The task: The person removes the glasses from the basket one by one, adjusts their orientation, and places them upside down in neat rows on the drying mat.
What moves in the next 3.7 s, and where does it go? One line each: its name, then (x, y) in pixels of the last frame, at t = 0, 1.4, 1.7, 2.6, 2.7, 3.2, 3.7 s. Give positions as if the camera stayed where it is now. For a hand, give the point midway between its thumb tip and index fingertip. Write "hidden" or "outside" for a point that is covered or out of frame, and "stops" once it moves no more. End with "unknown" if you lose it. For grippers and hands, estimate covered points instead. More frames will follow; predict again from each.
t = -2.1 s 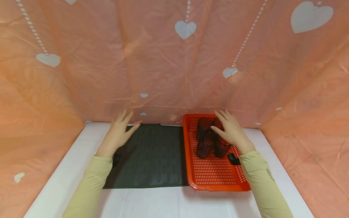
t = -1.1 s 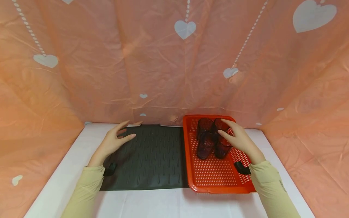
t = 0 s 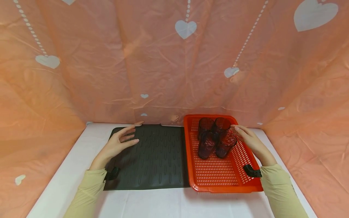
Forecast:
dark purple translucent glass: (225, 145) (225, 145) (226, 145) (230, 138) (230, 136) (231, 130) (222, 125)
right hand: (232, 127) (223, 140) (224, 140) (228, 132) (228, 131) (230, 125) (223, 118)

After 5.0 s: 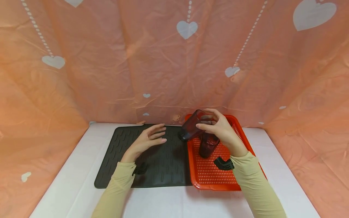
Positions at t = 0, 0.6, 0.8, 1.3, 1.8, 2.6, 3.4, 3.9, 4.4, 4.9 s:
dark purple translucent glass: (193, 125) (186, 127) (184, 128) (182, 128) (182, 129) (178, 130) (171, 132) (153, 132) (140, 133) (126, 136)
left hand: (162, 132) (169, 133) (171, 134) (174, 134) (175, 134) (166, 130) (157, 127) (140, 128) (129, 129) (117, 131)
right hand: (198, 117) (192, 120) (190, 120) (188, 121) (189, 122) (188, 127) (186, 129) (196, 129) (198, 127) (200, 127)

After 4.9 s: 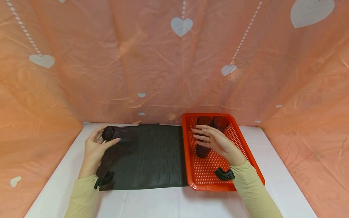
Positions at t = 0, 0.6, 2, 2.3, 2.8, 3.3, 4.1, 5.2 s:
dark purple translucent glass: (121, 137) (111, 144) stops
left hand: (111, 133) (103, 138) stops
right hand: (197, 127) (199, 128) (204, 126) (207, 126) (215, 123) (220, 122) (221, 122) (216, 126)

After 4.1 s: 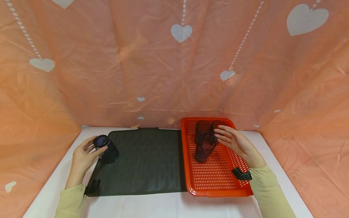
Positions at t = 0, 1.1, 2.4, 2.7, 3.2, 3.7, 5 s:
dark purple translucent glass: (205, 148) (205, 148) (205, 148) (204, 147) (204, 147) (204, 146) (212, 147)
right hand: (219, 126) (215, 130) (206, 136) (204, 140) (203, 141) (203, 143) (213, 141)

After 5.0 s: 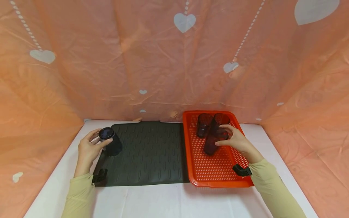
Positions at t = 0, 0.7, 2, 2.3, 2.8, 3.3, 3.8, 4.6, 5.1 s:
dark purple translucent glass: (215, 140) (220, 137) (205, 121) (201, 120) (193, 119) (187, 120) (180, 121) (171, 121) (169, 121)
left hand: (104, 134) (103, 134) (104, 134) (104, 134) (103, 134) (102, 133) (102, 133) (98, 132) (108, 124)
right hand: (215, 134) (221, 130) (214, 115) (208, 114) (202, 114) (196, 114) (188, 115) (179, 115) (177, 115)

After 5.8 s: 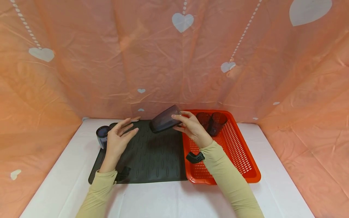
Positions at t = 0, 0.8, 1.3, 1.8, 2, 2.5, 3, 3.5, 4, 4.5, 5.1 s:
dark purple translucent glass: (166, 119) (165, 118) (165, 119) (165, 120) (165, 120) (163, 121) (158, 123) (150, 129) (143, 133) (137, 136) (133, 138)
left hand: (131, 124) (146, 124) (153, 124) (153, 124) (152, 124) (149, 123) (143, 124) (137, 128) (131, 132) (128, 131) (125, 133)
right hand: (175, 113) (174, 113) (175, 114) (174, 115) (173, 116) (174, 118) (180, 117) (188, 116) (194, 118) (200, 117) (207, 118)

